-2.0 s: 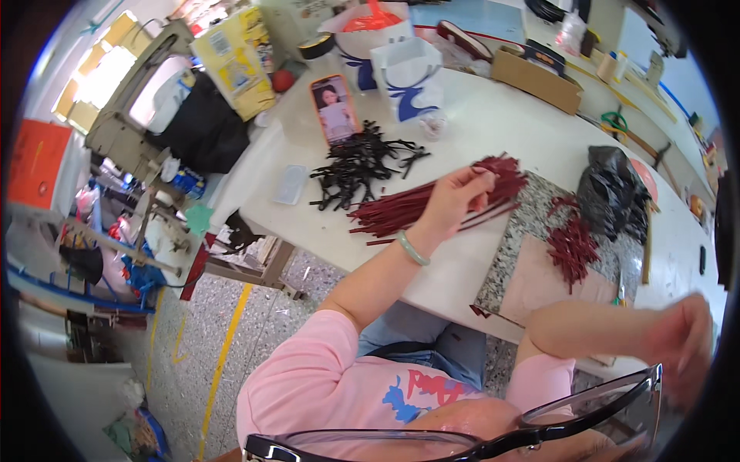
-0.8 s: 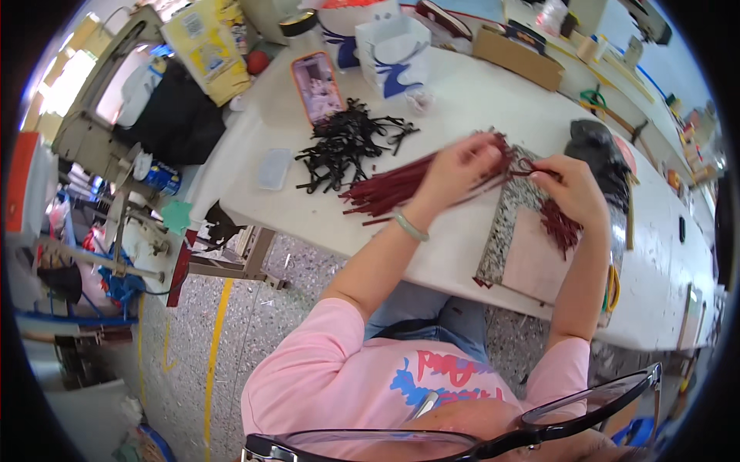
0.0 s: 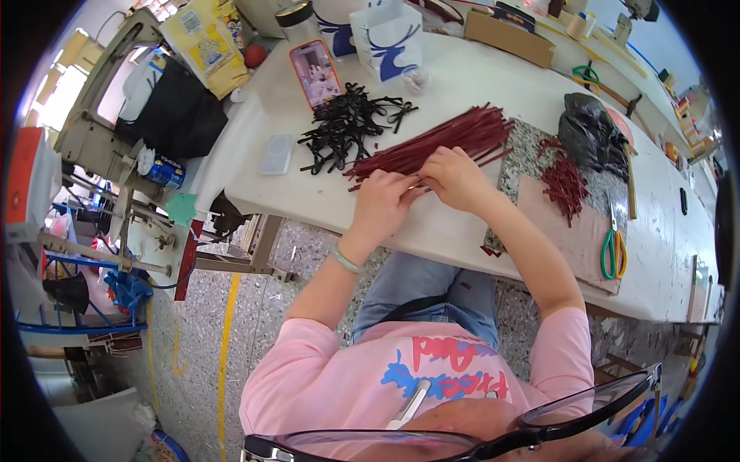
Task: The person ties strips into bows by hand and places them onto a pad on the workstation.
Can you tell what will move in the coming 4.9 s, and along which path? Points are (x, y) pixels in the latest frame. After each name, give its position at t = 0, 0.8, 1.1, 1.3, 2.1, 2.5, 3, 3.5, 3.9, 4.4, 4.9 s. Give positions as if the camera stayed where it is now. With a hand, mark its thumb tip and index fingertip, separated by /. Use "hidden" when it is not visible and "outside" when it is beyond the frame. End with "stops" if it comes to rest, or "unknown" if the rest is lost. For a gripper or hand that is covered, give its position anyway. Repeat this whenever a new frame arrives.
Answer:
dark red ribbon strip: (419, 185) (458, 249) (480, 245) (475, 238) (466, 227) (486, 253) (475, 222) (474, 220) (480, 219) (479, 226) (464, 235)
left hand: (415, 192)/(416, 176) (443, 252)/(445, 245) (469, 272)/(478, 265) (464, 255)/(471, 244) (460, 239)/(465, 235) (470, 251)/(472, 254) (463, 226)/(468, 221) (463, 221)/(468, 214) (470, 234)/(474, 222) (470, 239)/(477, 232) (460, 235)/(463, 242)
right hand: (429, 183)/(427, 185) (485, 265)/(479, 258) (491, 242)/(489, 236) (477, 255)/(476, 235) (475, 243)/(470, 248) (500, 243)/(498, 232) (479, 237)/(478, 229) (475, 239)/(474, 238) (482, 230)/(485, 226) (488, 236)/(489, 221) (471, 253)/(469, 250)

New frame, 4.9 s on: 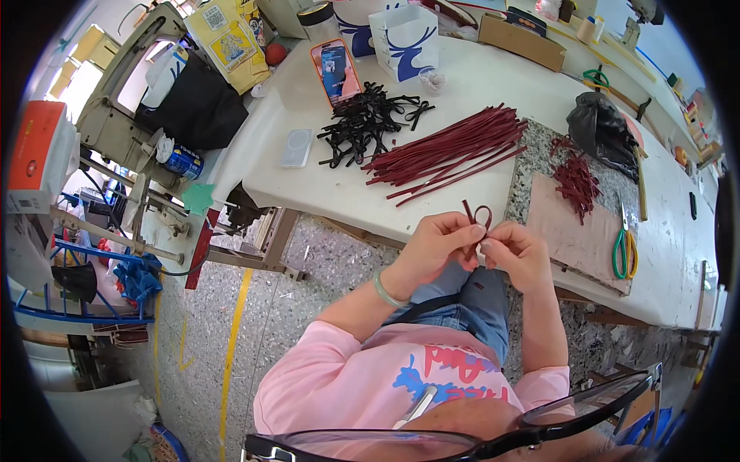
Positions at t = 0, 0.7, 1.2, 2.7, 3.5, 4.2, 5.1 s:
dark red ribbon strip: (480, 228) (488, 246) (471, 276) (474, 249) (476, 233) (472, 233) (490, 240)
left hand: (476, 227)/(479, 235) (466, 244)/(463, 252) (464, 285)/(469, 270) (458, 252)/(469, 232) (467, 239)/(470, 235) (478, 243)/(483, 234) (483, 252)/(485, 248)
right hand: (486, 246)/(484, 243) (510, 251)/(509, 252) (477, 283)/(481, 277) (490, 246)/(484, 253) (494, 236)/(485, 243) (491, 252)/(487, 255) (517, 237)/(504, 238)

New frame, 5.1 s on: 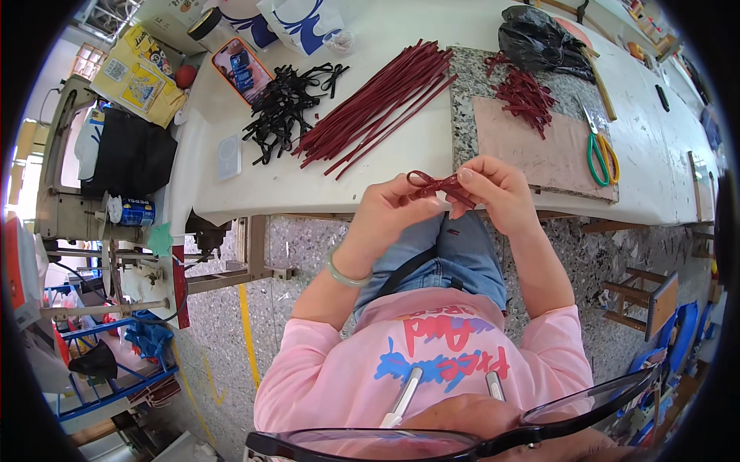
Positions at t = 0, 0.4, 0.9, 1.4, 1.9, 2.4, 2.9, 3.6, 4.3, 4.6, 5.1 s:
dark red ribbon strip: (439, 185) (440, 187) (433, 202) (473, 152) hidden hidden hidden hidden hidden hidden hidden
dark red ribbon strip: (394, 126) (394, 126) (394, 126) (394, 126) (394, 126) (394, 126) (394, 126) (395, 120) (473, 172) (432, 167) (428, 177)
left hand: (434, 199)/(437, 195) (421, 191)/(428, 197) (402, 197)/(424, 196) (419, 170)/(418, 160) (341, 52)/(332, 41) (357, 52)/(343, 42) (348, 43)/(349, 36) (354, 30)/(354, 18) (445, 196)/(446, 193) (431, 178)/(431, 165) (427, 185)/(433, 176)
right hand: (468, 173)/(456, 177) (450, 189)/(444, 173) (436, 215)/(439, 203) (494, 161)/(489, 150) (361, 34)/(359, 32) (353, 48)/(353, 46) (375, 18)/(376, 16) (439, 110)/(435, 106) (493, 171)/(491, 165) (448, 177)/(441, 164) (452, 198)/(450, 198)

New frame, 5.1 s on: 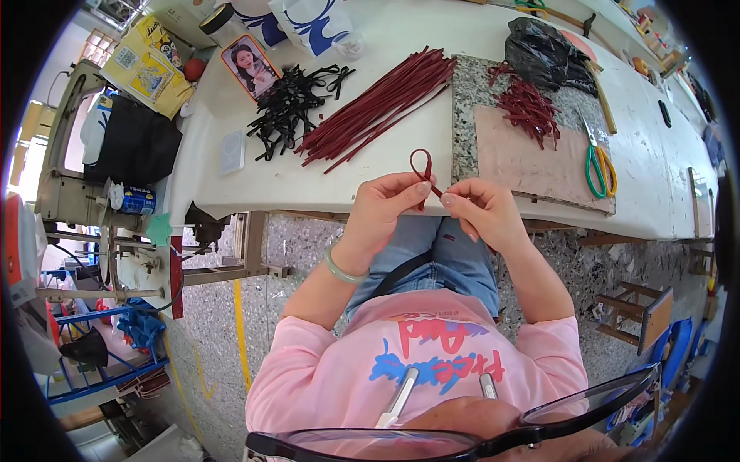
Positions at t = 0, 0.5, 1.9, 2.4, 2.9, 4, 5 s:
dark red ribbon strip: (425, 179) (453, 207) (446, 173) (437, 171) (420, 177) (427, 243) (427, 202)
left hand: (424, 188)/(430, 180) (442, 210)/(448, 215) (434, 193)/(438, 185) (428, 183)/(438, 174) (424, 180)/(430, 191) (427, 252)/(429, 245) (421, 210)/(420, 200)
right hand: (448, 201)/(447, 202) (463, 193)/(456, 184) (447, 181)/(452, 181) (452, 186)/(455, 167) (438, 191)/(443, 191) (442, 247)/(443, 242) (443, 196)/(440, 209)

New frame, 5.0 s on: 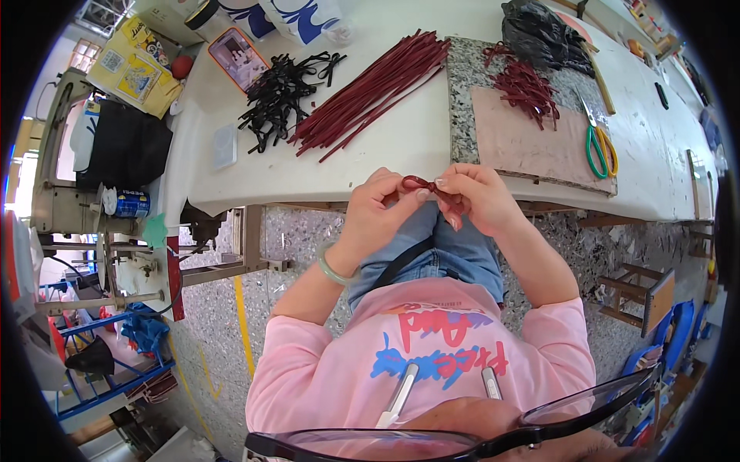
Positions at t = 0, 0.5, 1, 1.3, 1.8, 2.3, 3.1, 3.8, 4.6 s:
dark red ribbon strip: (428, 186) (428, 196) (429, 195) (429, 182) (429, 177) (438, 180) (442, 184) (443, 166) hidden
dark red ribbon strip: (380, 114) (380, 114) (380, 114) (380, 114) (380, 114) (380, 114) (380, 114) (380, 114) (407, 99)
left hand: (421, 195)/(420, 185) (409, 192)/(418, 188) (405, 189)/(422, 181) (423, 187)/(430, 184) (437, 183)/(439, 179) (442, 185)/(447, 177) (419, 168)/(437, 179) (434, 173)/(435, 169) (413, 100)/(410, 107)
right hand: (444, 180)/(442, 193) (433, 211)/(430, 196) (443, 207)/(437, 194) (454, 190)/(445, 180) (451, 192)/(450, 196) (466, 176)/(460, 182) (449, 203)/(446, 179) (462, 171)/(455, 171) (420, 105)/(410, 89)

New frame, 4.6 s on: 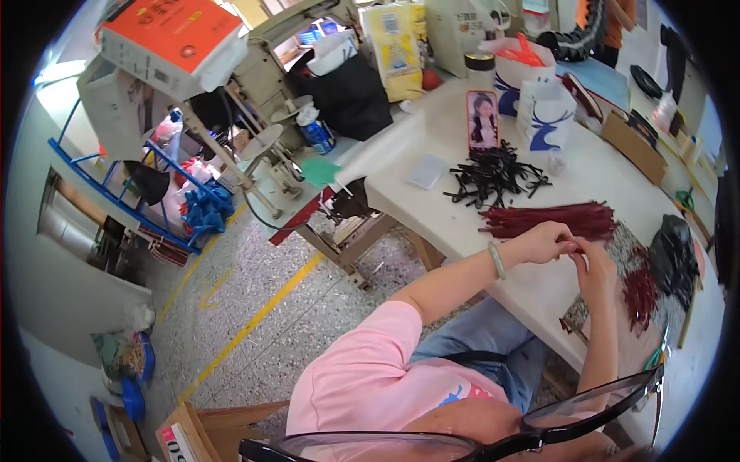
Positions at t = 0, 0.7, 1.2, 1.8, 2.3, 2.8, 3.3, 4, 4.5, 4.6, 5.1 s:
dark red ribbon strip: (572, 246) (588, 295) (589, 292) (579, 290) (583, 309) (577, 302) (581, 295) (572, 304) stops
left hand: (575, 250)/(569, 253) (575, 302)/(577, 296) (576, 300)/(586, 286) (570, 287)/(575, 291) (570, 305)/(569, 312) (562, 297)/(568, 298) (564, 296)/(569, 292) (562, 314)/(566, 316) (561, 300)/(563, 305) (560, 299)/(558, 306) (557, 297)/(554, 303)
right hand: (577, 257)/(580, 242) (594, 295)/(598, 287) (584, 300)/(584, 287) (574, 313)/(571, 314) (581, 315)/(583, 308) (571, 321)/(568, 311) (568, 308)/(567, 311) (571, 309)/(575, 300) (568, 313)/(563, 313) (563, 313)/(560, 314) (575, 305)/(570, 304)

